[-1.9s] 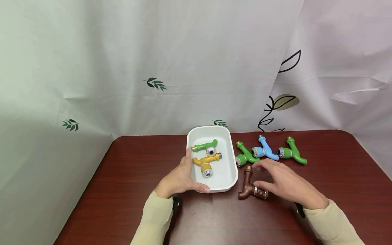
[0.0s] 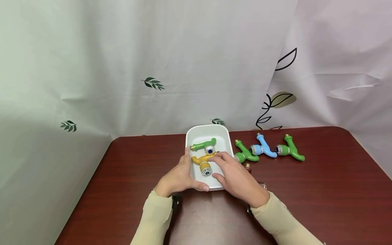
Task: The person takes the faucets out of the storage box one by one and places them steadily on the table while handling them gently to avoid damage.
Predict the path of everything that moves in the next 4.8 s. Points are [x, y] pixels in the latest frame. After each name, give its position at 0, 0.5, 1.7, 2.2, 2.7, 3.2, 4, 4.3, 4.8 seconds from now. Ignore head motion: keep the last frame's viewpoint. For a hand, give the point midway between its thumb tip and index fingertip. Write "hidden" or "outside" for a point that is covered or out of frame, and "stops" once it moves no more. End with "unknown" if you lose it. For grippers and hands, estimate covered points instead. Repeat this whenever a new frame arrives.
right hand: [207, 169] [199, 172] [199, 174] [200, 173] [200, 170] [202, 169] [206, 164] [206, 163] [207, 160]

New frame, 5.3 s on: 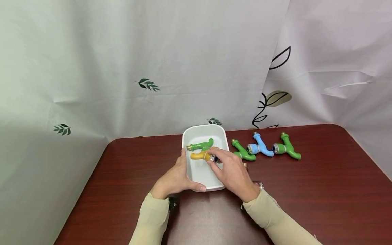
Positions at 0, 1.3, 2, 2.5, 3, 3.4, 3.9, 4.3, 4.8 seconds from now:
yellow faucet: [205, 156] [209, 153] [215, 154] [221, 155] [229, 156] [235, 155] [243, 157] [248, 158] [255, 160]
right hand: [204, 159] [210, 160] [219, 161] [226, 161] [236, 162] [243, 162] [252, 163] [256, 165] [262, 167]

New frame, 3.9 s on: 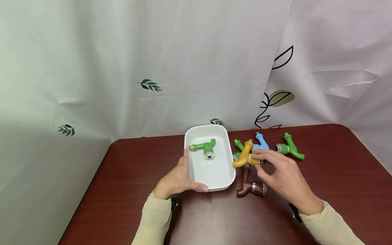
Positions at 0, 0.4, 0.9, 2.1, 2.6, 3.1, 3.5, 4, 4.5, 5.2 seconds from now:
yellow faucet: [246, 157] [251, 159] [257, 160] [264, 164] [263, 167] [264, 169] [264, 170] stops
right hand: [255, 164] [259, 166] [264, 168] [270, 171] [269, 173] [269, 175] [269, 178] [270, 181] [271, 184] [270, 187]

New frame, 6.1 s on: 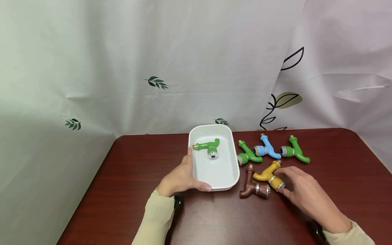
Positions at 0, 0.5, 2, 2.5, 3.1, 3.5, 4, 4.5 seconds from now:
right hand: [277, 183] [267, 173] [214, 165] [209, 166] stops

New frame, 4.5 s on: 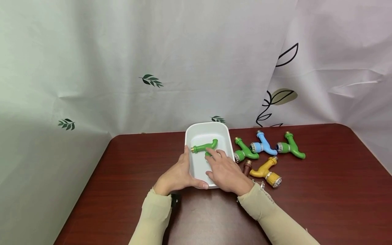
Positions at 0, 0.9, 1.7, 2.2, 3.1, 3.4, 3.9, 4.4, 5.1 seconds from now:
green faucet: [207, 148] [207, 154] [208, 156] [207, 154] [207, 152] [207, 151] [208, 151] [213, 150] [222, 150]
right hand: [204, 166] [205, 166] [206, 163] [207, 159] [208, 155] [208, 154] [210, 155] [216, 153] [226, 154]

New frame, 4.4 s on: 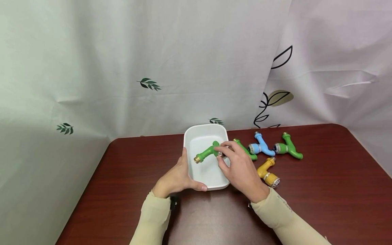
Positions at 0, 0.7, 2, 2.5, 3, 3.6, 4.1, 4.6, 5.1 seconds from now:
green faucet: [211, 151] [220, 152] [243, 153] [254, 154] [265, 154] [276, 159] [283, 163] [289, 168] [290, 171]
right hand: [214, 155] [224, 156] [254, 157] [268, 157] [280, 156] [289, 161] [297, 166] [304, 170] [304, 172]

